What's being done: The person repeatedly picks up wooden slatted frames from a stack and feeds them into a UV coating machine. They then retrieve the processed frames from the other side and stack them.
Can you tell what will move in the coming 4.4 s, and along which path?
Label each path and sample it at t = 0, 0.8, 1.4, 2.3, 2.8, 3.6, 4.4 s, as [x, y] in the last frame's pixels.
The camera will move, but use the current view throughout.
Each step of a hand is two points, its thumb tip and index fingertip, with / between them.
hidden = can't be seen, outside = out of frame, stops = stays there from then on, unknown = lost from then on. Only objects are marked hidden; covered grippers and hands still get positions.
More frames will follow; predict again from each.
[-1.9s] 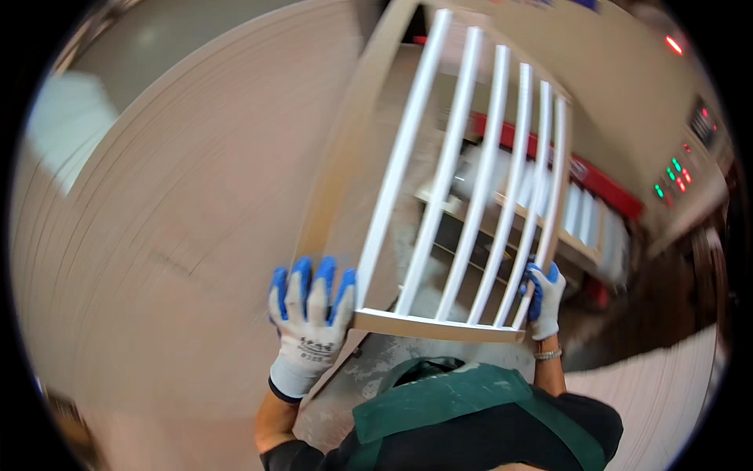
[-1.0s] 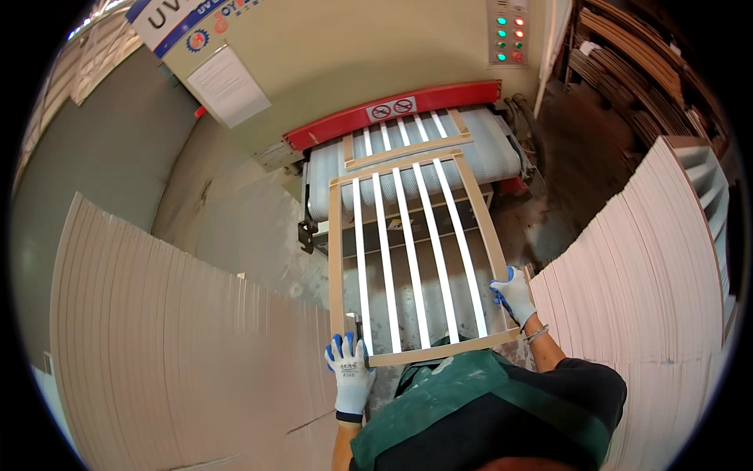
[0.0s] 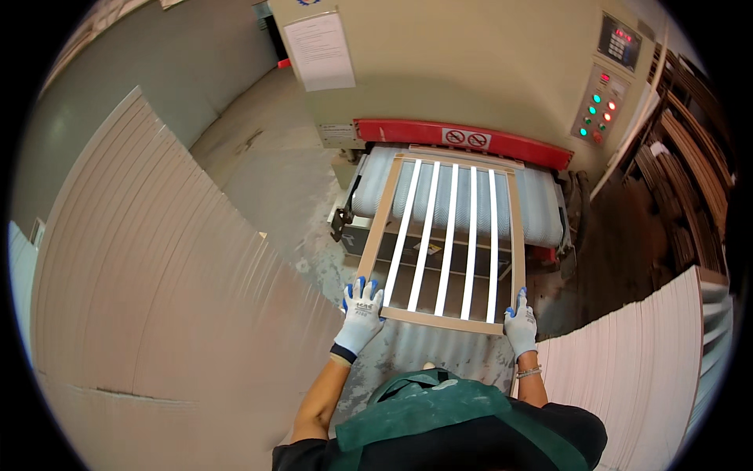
wooden frame with white slats: [449, 240] [446, 206] [449, 192] [424, 256] [424, 256] [424, 256] hidden
wooden frame with white slats: hidden hidden [28, 243] [142, 246] [287, 196] [332, 212] [361, 194]
left hand: [383, 317]/[379, 292] [116, 303]/[74, 279] unknown
right hand: [509, 312]/[526, 287] [512, 264]/[522, 244] [485, 203]/[492, 178] [316, 250]/[308, 234] [398, 271]/[405, 259] [401, 288]/[416, 286] [425, 243]/[440, 220]

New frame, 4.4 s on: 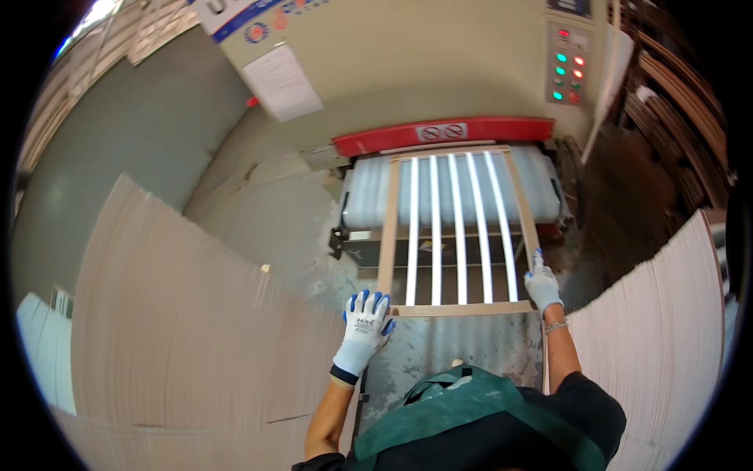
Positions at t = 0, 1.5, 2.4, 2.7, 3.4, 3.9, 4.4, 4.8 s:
wooden frame with white slats: [458, 227] [331, 160] [331, 160] [331, 160] [331, 160] [331, 160] hidden hidden
wooden frame with white slats: hidden hidden [277, 306] [343, 261] [370, 258] [373, 236] [382, 220] [372, 222]
left hand: [390, 322]/[385, 297] outside [278, 429]/[271, 412] [283, 383]/[277, 355] [326, 357]/[320, 326] [332, 330]/[328, 300] [213, 364]/[186, 350] [94, 425]/[80, 430]
right hand: [529, 273]/[540, 249] [294, 226]/[272, 213] [429, 288]/[430, 262] [447, 296]/[464, 268] [456, 270]/[467, 252] [463, 295]/[478, 264] [468, 254]/[472, 230] [446, 228]/[452, 204]

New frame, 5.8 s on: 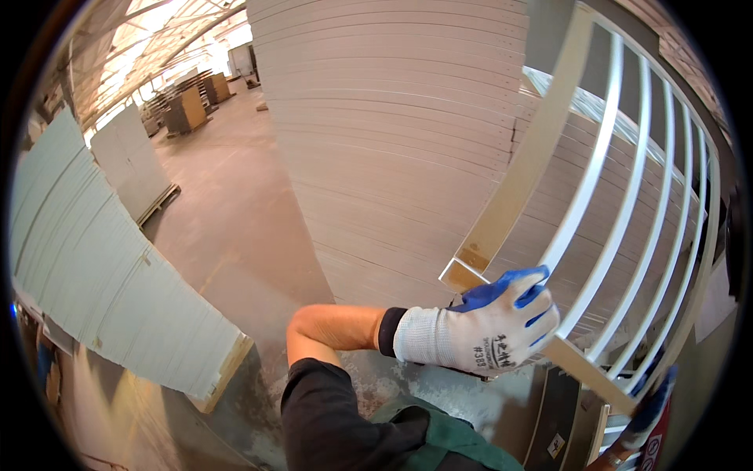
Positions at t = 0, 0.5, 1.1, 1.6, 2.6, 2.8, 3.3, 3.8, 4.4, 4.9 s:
wooden frame with white slats: [629, 200] [660, 340] [560, 453] [558, 465] [570, 461] [574, 462] [583, 457] [662, 332] stops
wooden frame with white slats: hidden hidden hidden hidden [620, 169] [620, 169] [584, 141] [576, 201] [600, 283] [589, 340]
left hand: [516, 342]/[546, 322] [550, 350]/[583, 344] [483, 400]/[499, 402] [490, 409]/[504, 411] [572, 286]/[592, 270] [576, 191]/[584, 158] [540, 156]/[535, 119] [537, 303]/[550, 278] [480, 325]/[500, 312] [501, 304]/[524, 306]
right hand: [665, 384]/[669, 366] [595, 459]/[603, 455] outside outside outside outside outside [650, 384]/[642, 366] [579, 393]/[583, 390] [549, 424]/[553, 429]

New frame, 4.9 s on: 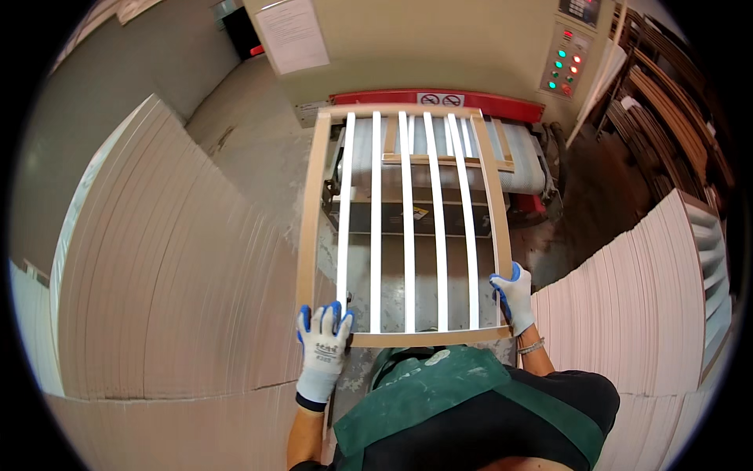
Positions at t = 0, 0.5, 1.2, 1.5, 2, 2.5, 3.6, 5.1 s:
wooden frame with white slats: [408, 214] [420, 221] [420, 197] [421, 186] [420, 173] [421, 152] [417, 104] [417, 104]
wooden frame with white slats: hidden hidden hidden hidden [65, 149] [48, 173] [119, 206] [435, 197]
left hand: [342, 337]/[350, 312] [351, 318]/[358, 295] [357, 291]/[366, 261] [361, 276]/[367, 246] [359, 242]/[351, 210] unknown
right hand: [492, 276]/[496, 269] [489, 283]/[493, 281] [488, 260]/[508, 234] [489, 243]/[505, 218] [486, 221]/[499, 200] [484, 193]/[493, 174] [291, 183]/[282, 169] [506, 267]/[518, 254]

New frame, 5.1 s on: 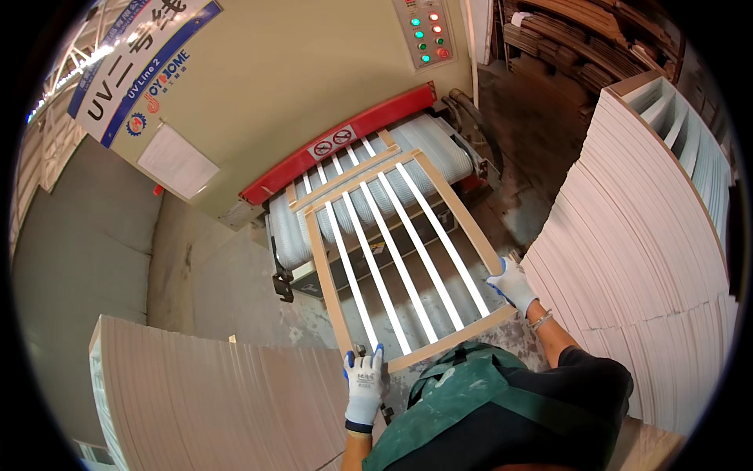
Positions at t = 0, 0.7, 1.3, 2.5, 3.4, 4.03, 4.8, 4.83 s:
wooden frame with white slats: [398, 257] [387, 231] [381, 204] [341, 184] stops
wooden frame with white slats: [101, 389] [101, 389] [104, 421] [217, 426] [391, 307] [387, 282] [373, 253] [373, 247]
left hand: [385, 375]/[380, 345] [355, 352]/[338, 332] outside outside [383, 422]/[368, 396] [379, 396]/[366, 372] [364, 363]/[346, 340] [362, 363]/[344, 342]
right hand: [490, 278]/[497, 258] [474, 247]/[476, 221] [462, 214]/[458, 191] [333, 364]/[328, 351] [491, 318]/[494, 310] [480, 289]/[484, 277] [468, 267]/[470, 239] [467, 264]/[469, 237]

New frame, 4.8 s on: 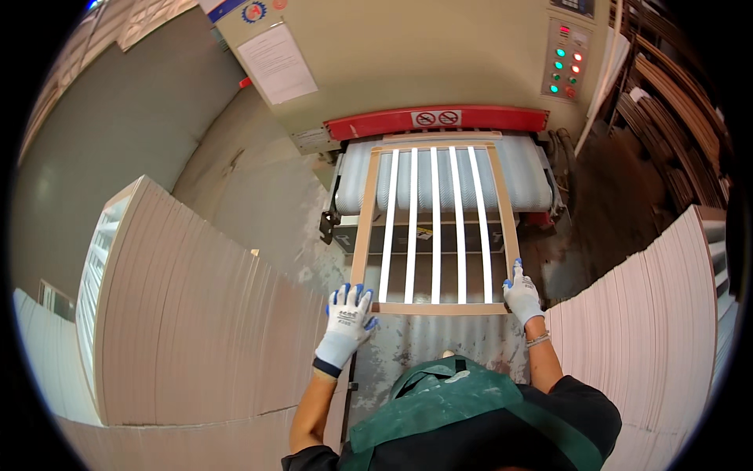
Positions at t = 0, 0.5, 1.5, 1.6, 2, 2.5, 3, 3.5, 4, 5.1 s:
wooden frame with white slats: [435, 224] [438, 200] [438, 172] [438, 172] [438, 172] [438, 172] [438, 172] [438, 172] [438, 172] hidden
wooden frame with white slats: [98, 259] [98, 259] [142, 310] [159, 295] [237, 258] [411, 249] [446, 270] [449, 252] [449, 236] [444, 189]
wooden frame with white slats: hidden hidden [97, 280] [97, 280] [97, 280] [97, 280] [97, 280] [97, 280] [97, 280] [87, 307]
left hand: [373, 319]/[368, 291] [113, 336]/[81, 321] outside/[167, 470] outside/[205, 470] [257, 437]/[243, 424] [349, 382]/[354, 351] [386, 384]/[392, 351] [390, 357]/[398, 323] [390, 337]/[387, 307] [124, 428]/[102, 424]
right hand: [507, 283]/[521, 260] [506, 254]/[516, 232] [383, 174]/[359, 190] [347, 169]/[310, 199] [368, 292]/[372, 274] [503, 326]/[513, 313] [523, 341]/[534, 330] [523, 311]/[542, 288] [522, 287]/[537, 260] [518, 225]/[524, 201]

